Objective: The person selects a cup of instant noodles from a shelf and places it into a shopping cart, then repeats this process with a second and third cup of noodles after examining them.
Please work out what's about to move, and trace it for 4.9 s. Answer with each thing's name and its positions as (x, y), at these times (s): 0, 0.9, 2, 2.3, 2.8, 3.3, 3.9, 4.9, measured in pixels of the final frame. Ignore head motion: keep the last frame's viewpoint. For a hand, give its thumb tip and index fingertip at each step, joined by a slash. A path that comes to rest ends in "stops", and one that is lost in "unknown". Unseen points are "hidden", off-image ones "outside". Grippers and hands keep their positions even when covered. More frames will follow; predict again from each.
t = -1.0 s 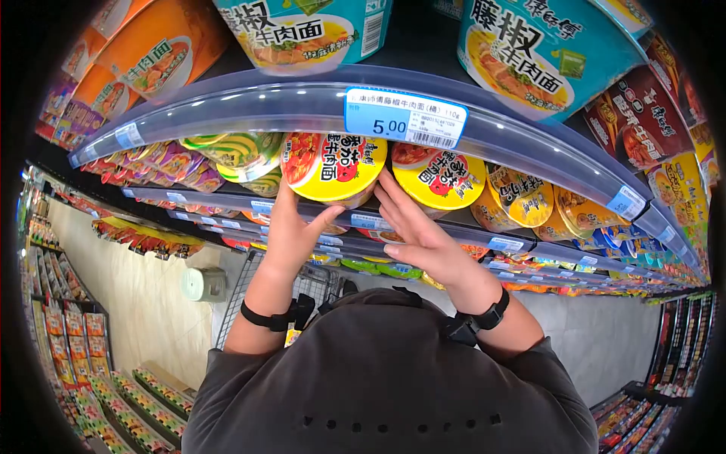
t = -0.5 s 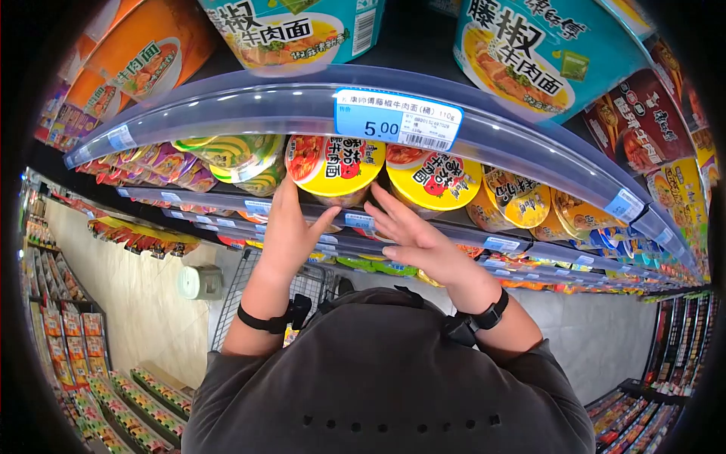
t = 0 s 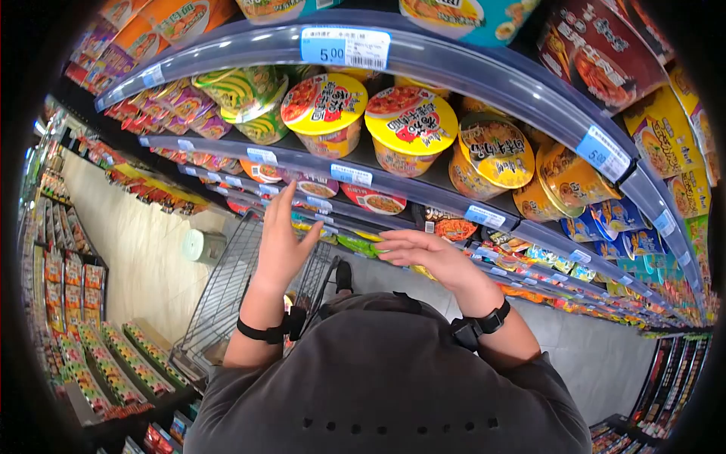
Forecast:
yellow tomato beef instant noodle cup: hidden hidden (281, 309) (281, 309) (281, 309) (281, 309) (276, 308) (196, 379)
left hand: (315, 224)/(292, 181) (283, 346)/(271, 325) (211, 422)/(201, 413) (214, 418)/(205, 407) (215, 381)/(210, 371) (264, 333)/(266, 329) (272, 321)/(274, 316) (191, 401)/(172, 382)
right hand: (401, 254)/(381, 237) (375, 306)/(364, 307) (246, 391)/(245, 390) (249, 377)/(248, 376) (255, 319)/(253, 320) (276, 303)/(281, 303) (274, 304)/(280, 306) (193, 351)/(193, 360)

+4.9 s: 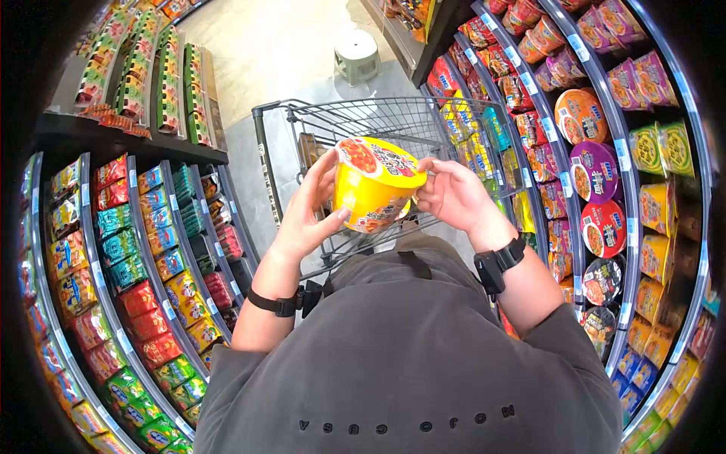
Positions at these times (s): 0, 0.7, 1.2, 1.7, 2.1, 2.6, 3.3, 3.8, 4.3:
yellow tomato beef instant noodle cup: (375, 185) (397, 255) (468, 248) (559, 289) (600, 288) (644, 292) (688, 248) (688, 227) (682, 221)
left hand: (347, 208)/(326, 149) (377, 286)/(388, 194) (449, 272)/(461, 197) (541, 316)/(561, 242) (575, 309)/(604, 261) (620, 315)/(642, 264) (659, 254)/(676, 210) (666, 228)/(678, 181) (671, 226)/(681, 190)
right hand: (437, 162)/(419, 167) (470, 279)/(436, 252) (523, 318)/(517, 281) (555, 332)/(555, 296) (594, 336)/(600, 300) (623, 351)/(638, 313) (665, 310)/(679, 273) (677, 284)/(683, 250) (676, 291)/(685, 261)

